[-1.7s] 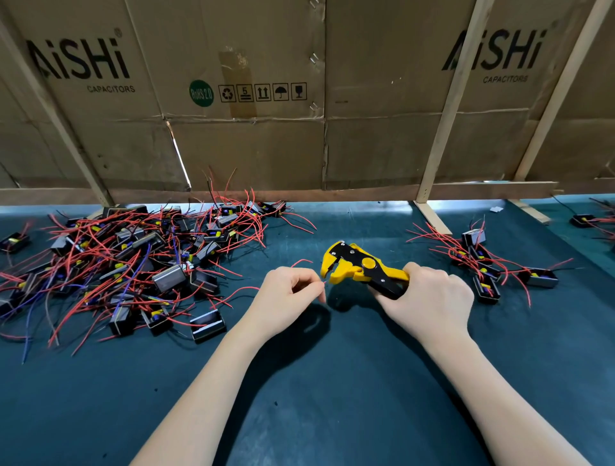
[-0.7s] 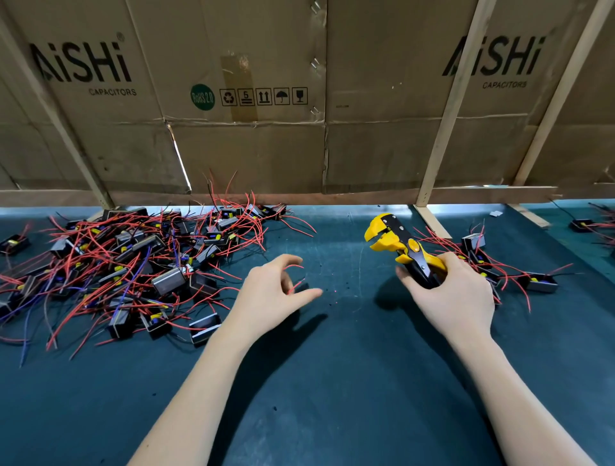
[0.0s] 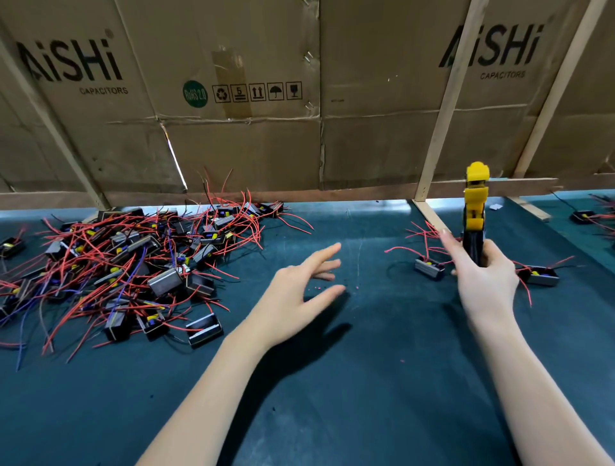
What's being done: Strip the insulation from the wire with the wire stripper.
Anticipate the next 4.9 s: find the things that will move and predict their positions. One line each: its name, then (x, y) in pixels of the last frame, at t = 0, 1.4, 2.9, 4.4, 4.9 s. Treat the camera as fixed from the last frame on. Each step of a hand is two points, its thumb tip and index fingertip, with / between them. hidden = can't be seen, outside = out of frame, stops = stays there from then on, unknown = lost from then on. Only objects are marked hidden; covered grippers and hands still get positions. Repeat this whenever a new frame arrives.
yellow and black wire stripper: (475, 213) (406, 239) (385, 250) (362, 267) (361, 264)
black module with red wires: (202, 254) (213, 262) (283, 322) (323, 334) (327, 336)
left hand: (334, 289)/(336, 252) (226, 260)/(218, 259) (304, 292)/(307, 293) (318, 287)/(319, 293) (318, 289)/(319, 295)
right hand: (444, 231)/(454, 259) (389, 261)/(406, 263) (383, 271)/(414, 268) (378, 292)/(410, 273) (382, 287)/(411, 274)

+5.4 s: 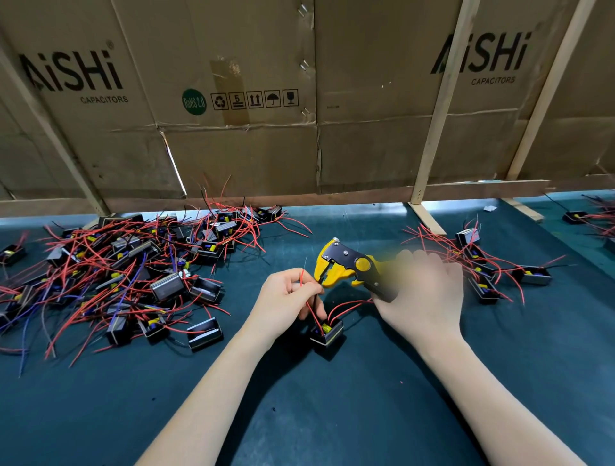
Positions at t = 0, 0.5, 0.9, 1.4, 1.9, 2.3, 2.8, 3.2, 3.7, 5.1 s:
yellow and black wire stripper: (356, 266) (358, 269) (360, 272) (376, 265) (382, 261) (380, 263) (379, 265) (378, 260) (355, 271) (355, 271)
black module with red wires: (327, 332) (323, 336) (314, 327) (296, 327) (281, 331) (282, 334) (280, 334) (284, 335) (287, 328) (281, 324)
left hand: (317, 289)/(316, 296) (317, 291)/(320, 299) (320, 286)/(321, 298) (314, 289)/(313, 300) (317, 289)/(317, 296) (320, 296)/(321, 304) (322, 303)/(312, 274) (301, 297)/(308, 292) (320, 292)/(325, 305) (316, 287)/(319, 304)
right hand: (376, 288)/(406, 273) (379, 291)/(405, 283) (365, 290)/(400, 289) (379, 282)/(415, 288) (380, 280)/(416, 289) (380, 284)/(417, 292) (378, 285)/(413, 290) (377, 279)/(412, 279) (364, 293)/(399, 280) (368, 289)/(402, 288)

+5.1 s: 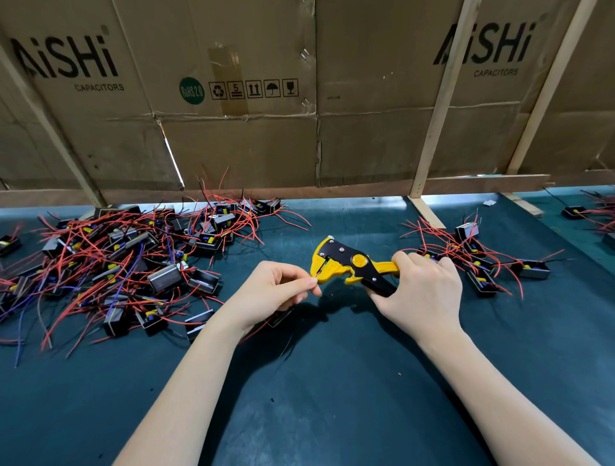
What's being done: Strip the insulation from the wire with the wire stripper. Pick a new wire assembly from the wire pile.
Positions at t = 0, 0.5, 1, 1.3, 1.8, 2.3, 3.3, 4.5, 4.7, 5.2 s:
yellow and black wire stripper: (354, 263) (357, 260) (366, 261) (369, 254) (374, 254) (456, 212) (395, 234) (400, 233) (393, 238) (388, 247)
black module with red wires: (280, 316) (283, 315) (281, 319) (281, 320) (278, 324) (395, 307) (484, 292) stops
black module with blue and brown wires: (164, 278) (164, 278) (164, 278) (164, 278) (164, 278) (164, 278) hidden (270, 303) (273, 308) (283, 310)
left hand: (314, 279)/(318, 297) (315, 276)/(317, 295) (305, 275)/(312, 287) (304, 271)/(313, 284) (314, 301)/(308, 289) (356, 313)/(349, 264) (173, 281)/(165, 264) (277, 287)/(284, 270) (288, 276)/(294, 272) (312, 296)/(316, 282)
right hand: (366, 282)/(400, 281) (367, 276)/(400, 274) (373, 278)/(402, 268) (373, 274)/(406, 270) (376, 274)/(409, 273) (439, 228)/(459, 250) (382, 258)/(401, 258) (386, 256)/(408, 260) (386, 259)/(416, 261) (386, 267)/(420, 264)

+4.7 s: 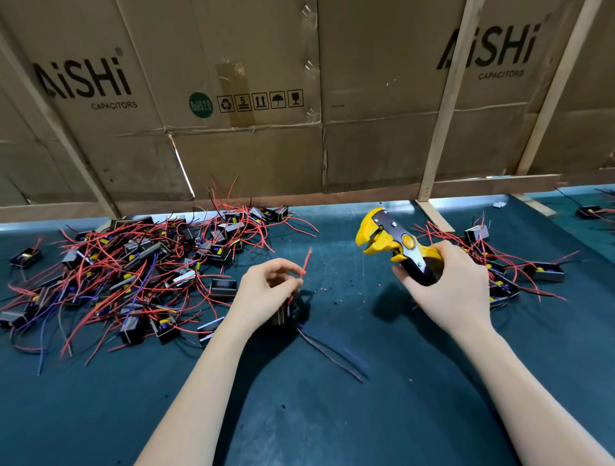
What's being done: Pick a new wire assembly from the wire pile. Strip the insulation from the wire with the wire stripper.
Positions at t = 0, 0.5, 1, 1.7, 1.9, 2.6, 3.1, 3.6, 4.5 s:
yellow and black wire stripper: (401, 244) (396, 253) (392, 259) (381, 259) (378, 259) (369, 263) (369, 260) (369, 261) (365, 266)
black module with blue and brown wires: (283, 315) (293, 317) (302, 319) (307, 321) (307, 318) (301, 326) (302, 331) stops
left hand: (296, 283)/(302, 280) (321, 303)/(325, 289) (313, 275)/(314, 275) (324, 269)/(330, 275) (324, 270)/(329, 272) (329, 279)/(330, 281) (327, 276)/(325, 280) (327, 276)/(325, 280) (326, 279)/(320, 284)
right hand: (394, 265)/(424, 267) (394, 273)/(429, 270) (395, 281)/(428, 274) (389, 286)/(417, 269) (387, 284)/(415, 268) (385, 292)/(413, 271) (391, 283)/(421, 273) (389, 281)/(418, 278) (371, 285)/(410, 292)

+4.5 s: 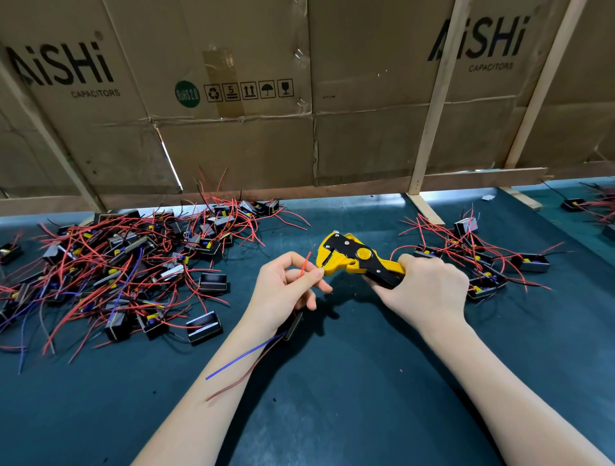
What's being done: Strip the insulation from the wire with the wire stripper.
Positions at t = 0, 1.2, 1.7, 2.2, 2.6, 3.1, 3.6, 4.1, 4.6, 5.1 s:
yellow and black wire stripper: (358, 258) (388, 243) (374, 248) (363, 254) (360, 255) (360, 255) (361, 261) (383, 244) (388, 245) (403, 229)
black module with blue and brown wires: (291, 325) (271, 326) (275, 335) (295, 330) (294, 332) (294, 333) (295, 338) (276, 336) (275, 336) (275, 341)
left hand: (319, 271)/(313, 275) (290, 268)/(305, 266) (318, 277)/(327, 268) (319, 271)/(320, 274) (318, 273)/(318, 277) (319, 274)/(318, 278) (322, 278)/(319, 283) (305, 274)/(308, 278) (298, 274)/(298, 279) (315, 295)/(297, 303)
right hand: (364, 276)/(403, 283) (387, 263)/(424, 264) (377, 271)/(413, 265) (379, 273)/(410, 264) (379, 273)/(409, 266) (381, 276)/(408, 269) (370, 279)/(408, 287) (385, 266)/(423, 263) (387, 267)/(423, 265) (395, 247)/(425, 252)

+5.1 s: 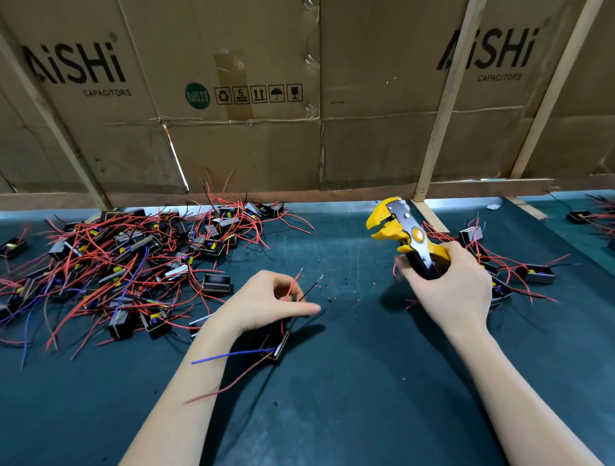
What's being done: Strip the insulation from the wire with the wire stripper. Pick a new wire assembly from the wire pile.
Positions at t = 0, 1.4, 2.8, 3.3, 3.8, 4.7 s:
yellow and black wire stripper: (409, 236) (390, 240) (405, 234) stops
black module with blue and brown wires: (279, 345) (450, 296) stops
black module with red wires: (176, 273) hidden (175, 208) (315, 304) (323, 331) (323, 331)
left hand: (320, 300)/(301, 307) (173, 268)/(168, 269) (165, 213)/(168, 208) (314, 306)/(317, 291) (303, 300)/(295, 303) (298, 278)/(290, 278)
right hand: (401, 254)/(431, 261) (369, 270)/(378, 282) (379, 260)/(385, 269) (381, 261)/(385, 269) (372, 260)/(384, 271) (374, 259)/(387, 273)

